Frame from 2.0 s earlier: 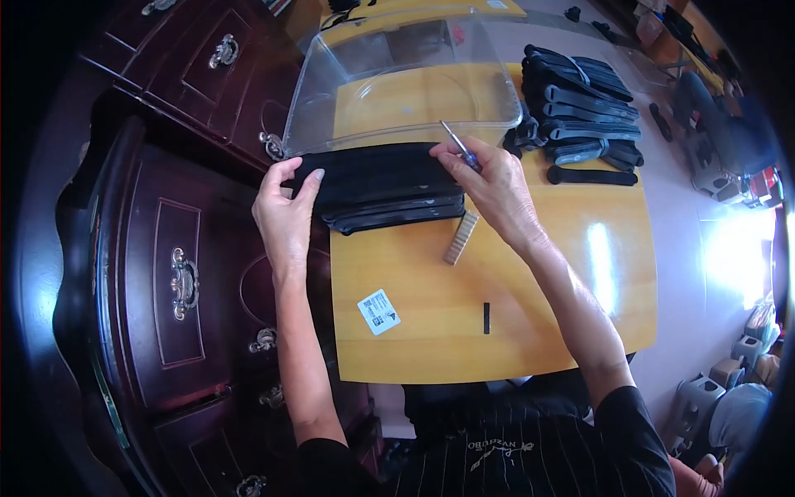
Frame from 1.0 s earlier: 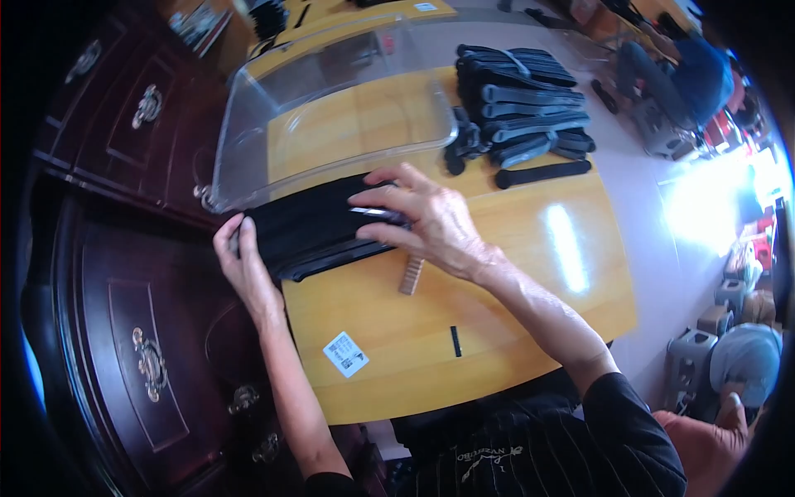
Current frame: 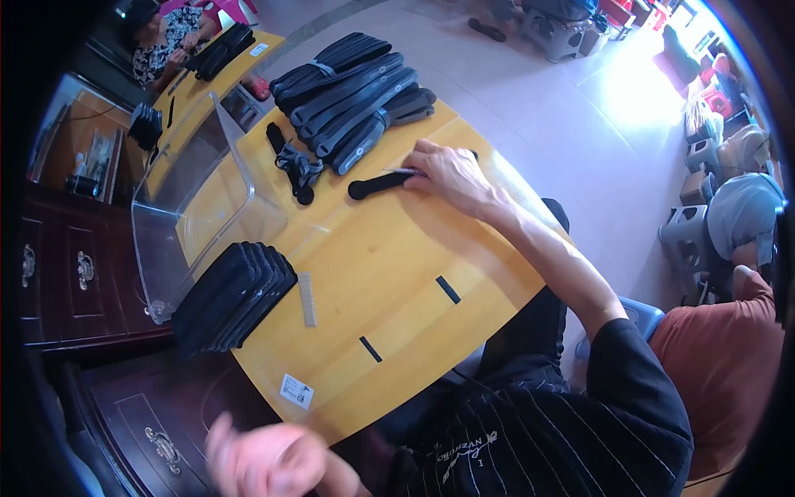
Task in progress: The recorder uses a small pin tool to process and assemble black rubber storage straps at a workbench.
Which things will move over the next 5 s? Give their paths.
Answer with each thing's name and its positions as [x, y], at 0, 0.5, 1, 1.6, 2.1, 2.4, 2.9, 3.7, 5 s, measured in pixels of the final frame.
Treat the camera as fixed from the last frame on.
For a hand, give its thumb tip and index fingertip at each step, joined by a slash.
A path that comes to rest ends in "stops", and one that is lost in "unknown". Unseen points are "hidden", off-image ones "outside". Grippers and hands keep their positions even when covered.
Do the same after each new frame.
small pin tool with purple handle: [405, 171] [489, 302] [504, 294] [457, 318] [436, 331] [355, 305] [317, 278] [450, 370] [503, 316]
stack of black straps: [400, 179] [446, 310] [501, 333] [443, 357] [428, 370] [361, 403] [372, 411] [449, 410] [487, 366]
small beige ribbed bar: [307, 299] [307, 299] [307, 299] [307, 299] [307, 299] [307, 299] [299, 245] [308, 254] [308, 254]
left hand: [284, 473]/[249, 458] [421, 310]/[434, 281] [482, 336]/[463, 314] [463, 354]/[440, 339] [454, 375]/[429, 362] [372, 405]/[379, 401] [381, 414]/[387, 408] [417, 392]/[450, 397] [483, 368]/[482, 351]
right hand: [406, 183]/[407, 166] [465, 329]/[455, 312] [477, 330]/[487, 313] [438, 335]/[453, 332] [419, 357]/[436, 352] [343, 324]/[357, 317] [324, 282]/[308, 262] [439, 401]/[440, 375] [486, 343]/[481, 352]

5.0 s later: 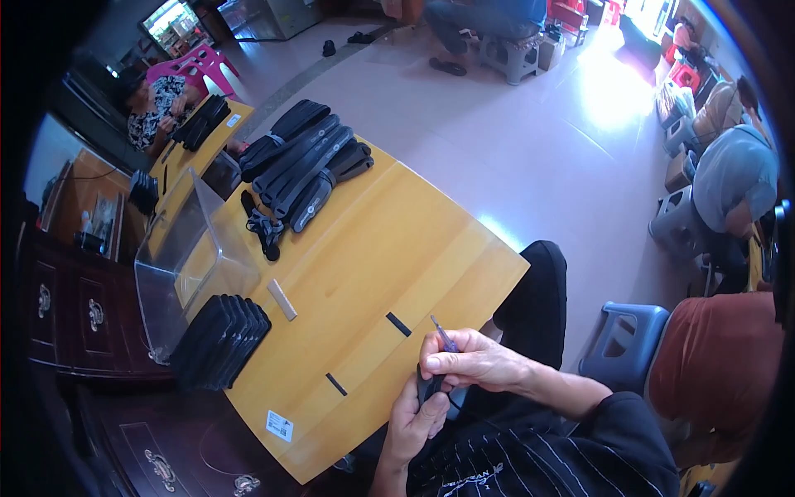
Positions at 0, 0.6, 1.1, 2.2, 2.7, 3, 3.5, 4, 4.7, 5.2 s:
small pin tool with purple handle: [445, 338] [415, 355] [404, 362] [418, 353] [416, 350] [415, 341] [417, 344] [436, 346] hidden hidden
stack of black straps: [429, 386] [378, 366] [383, 364] [394, 352] [391, 348] [392, 342] [393, 349] [407, 366] [408, 429] [397, 430]
left hand: [438, 391]/[440, 375] [388, 369]/[380, 358] [393, 363]/[388, 359] [405, 354]/[395, 346] [404, 349]/[386, 339] [404, 344]/[386, 335] [404, 349]/[392, 344] [418, 371]/[408, 360] [424, 439]/[430, 416] [379, 481]/[363, 472]
right hand: [426, 364]/[428, 374] [424, 362]/[418, 348] [421, 370]/[409, 356] [434, 356]/[418, 351] [431, 351]/[416, 352] [422, 349]/[415, 335] [426, 352]/[420, 338] [439, 352]/[433, 340] [453, 413]/[424, 404] [445, 431]/[428, 415]

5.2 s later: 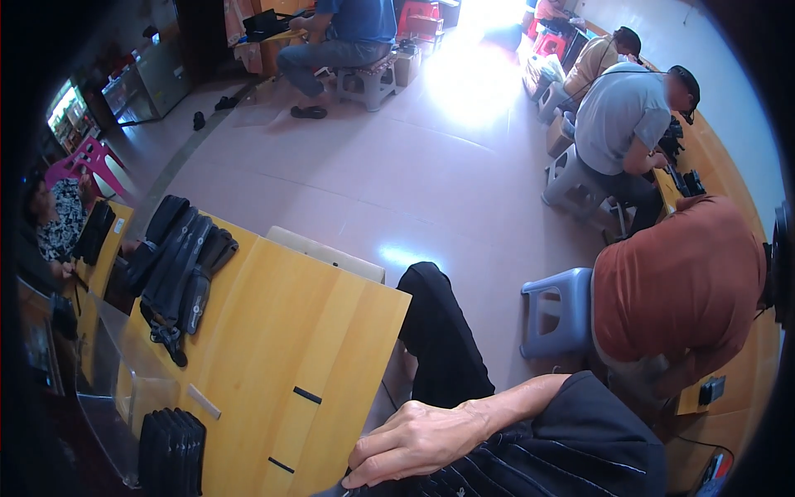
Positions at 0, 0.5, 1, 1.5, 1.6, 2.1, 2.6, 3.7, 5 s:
small pin tool with purple handle: hidden hidden hidden [364, 466] [360, 475] [361, 459] hidden [222, 318] [316, 446]
stack of black straps: [351, 492] outside [352, 477] [288, 489] [292, 471] [288, 444] [316, 486] [268, 476] [277, 490]
single black strap with logo: hidden hidden hidden hidden hidden hidden [321, 175] [245, 270] [229, 331]
left hand: outside [361, 493]/[364, 469] [362, 475]/[370, 467] [349, 489]/[365, 477] [348, 493]/[383, 475] [329, 471]/[377, 447] outside [316, 493]/[320, 469] [304, 453]/[271, 453]
right hand: [383, 485]/[360, 476] [392, 481]/[362, 478] [376, 471]/[347, 463] [380, 491]/[330, 463] outside/[327, 479] [363, 471]/[333, 456] [346, 143]/[356, 147] [221, 328]/[230, 310] [332, 447]/[319, 437]

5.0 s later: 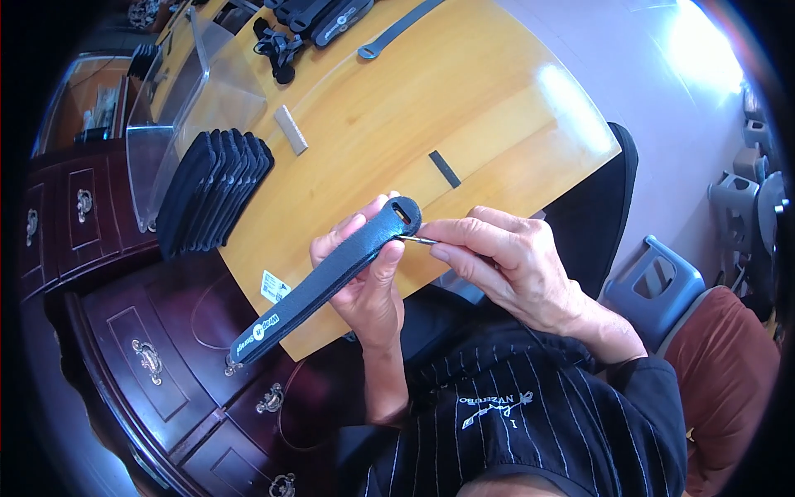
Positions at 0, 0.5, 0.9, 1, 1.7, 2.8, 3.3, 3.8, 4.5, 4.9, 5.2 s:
small pin tool with purple handle: [422, 241] [413, 243] [418, 235] [415, 238] [416, 235] [425, 233] [423, 226] [422, 220] [434, 206] [446, 216] hidden
stack of black straps: [325, 281] [326, 272] [340, 292] [353, 307] [338, 284] [349, 290] [388, 301] [407, 301] [416, 308] [352, 291] [340, 247]
left hand: [398, 243]/[350, 223] [389, 242]/[344, 222] [398, 237]/[346, 224] [398, 238]/[348, 235] [390, 236]/[346, 227] [399, 234]/[351, 230] [408, 226]/[369, 229] [417, 218]/[390, 227] [437, 230]/[414, 235] [420, 243]/[383, 229] [445, 235]/[410, 205]
right hand: [445, 255]/[434, 232] [437, 257]/[426, 233] [440, 250]/[424, 226] [440, 252]/[426, 227] [437, 253]/[431, 233] [448, 244]/[432, 233] [453, 228]/[427, 228] [445, 222]/[429, 221] [455, 219]/[453, 205] [466, 224]/[452, 198] [483, 246]/[461, 212]

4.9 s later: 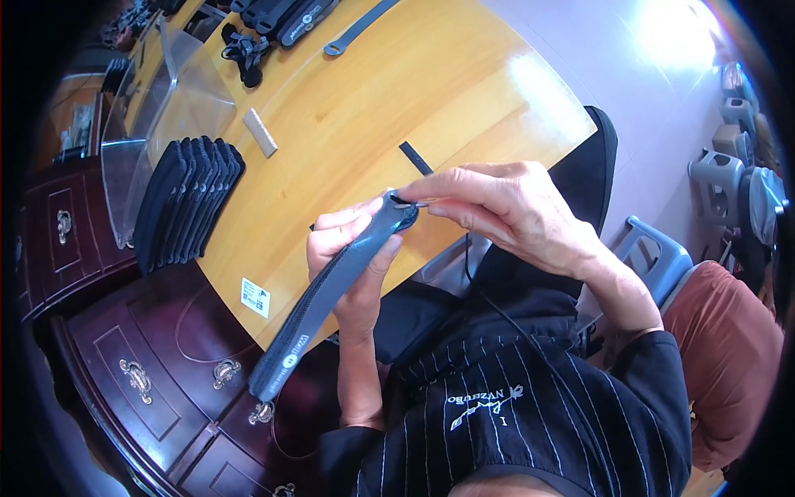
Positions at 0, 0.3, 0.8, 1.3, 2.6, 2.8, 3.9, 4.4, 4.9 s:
small pin tool with purple handle: [420, 204] hidden hidden hidden [498, 292] [479, 296] hidden hidden [381, 59]
stack of black straps: [329, 288] [313, 243] [335, 258] [357, 262] [431, 234] [399, 212] [371, 246] [336, 228] [314, 222]
single black strap with logo: hidden hidden hidden hidden hidden hidden outside [452, 6] [406, 24]
left hand: [396, 234]/[356, 222] [421, 223]/[383, 195] [427, 247]/[416, 237] [407, 265]/[393, 243] [456, 355]/[464, 352] [440, 309]/[453, 310] [378, 311]/[399, 336] [362, 286]/[393, 298] [320, 277]/[367, 264]
right hand: [442, 210]/[425, 185] [461, 232]/[436, 198] [468, 249]/[436, 221] [421, 250]/[394, 234] [478, 332]/[492, 335] [464, 347]/[462, 322] outside [425, 42]/[429, 34] [384, 77]/[391, 46]

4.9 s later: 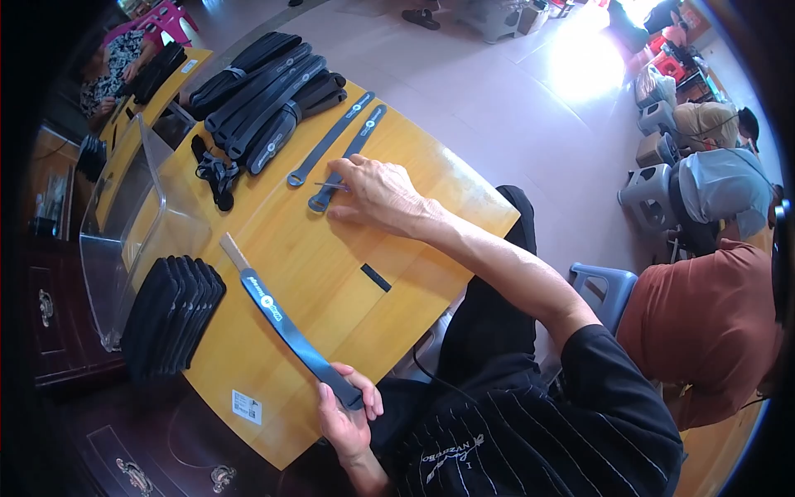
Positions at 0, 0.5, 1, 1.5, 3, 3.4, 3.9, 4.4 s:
small pin tool with purple handle: [333, 186] [373, 342] [365, 348] [363, 341] [349, 332] [370, 323] [379, 350] [380, 346]
stack of black straps: [298, 339] [270, 384] [304, 381] [314, 394] [326, 340] [346, 407] [316, 403] [318, 389]
single black strap with logo: [352, 152] [342, 166] stops
left hand: [311, 385]/[348, 369] [311, 378]/[286, 339] [335, 362]/[301, 340] [339, 352]/[308, 340] [346, 349]/[318, 345] [356, 359]/[316, 356] [355, 383]/[326, 360] [392, 353]/[372, 333]
right hand: [337, 204]/[341, 173] [398, 345]/[393, 333] [389, 356]/[373, 342] [385, 349]/[369, 339] [361, 336]/[353, 328] [374, 336]/[365, 314] [403, 351]/[381, 335] [420, 349]/[396, 332]

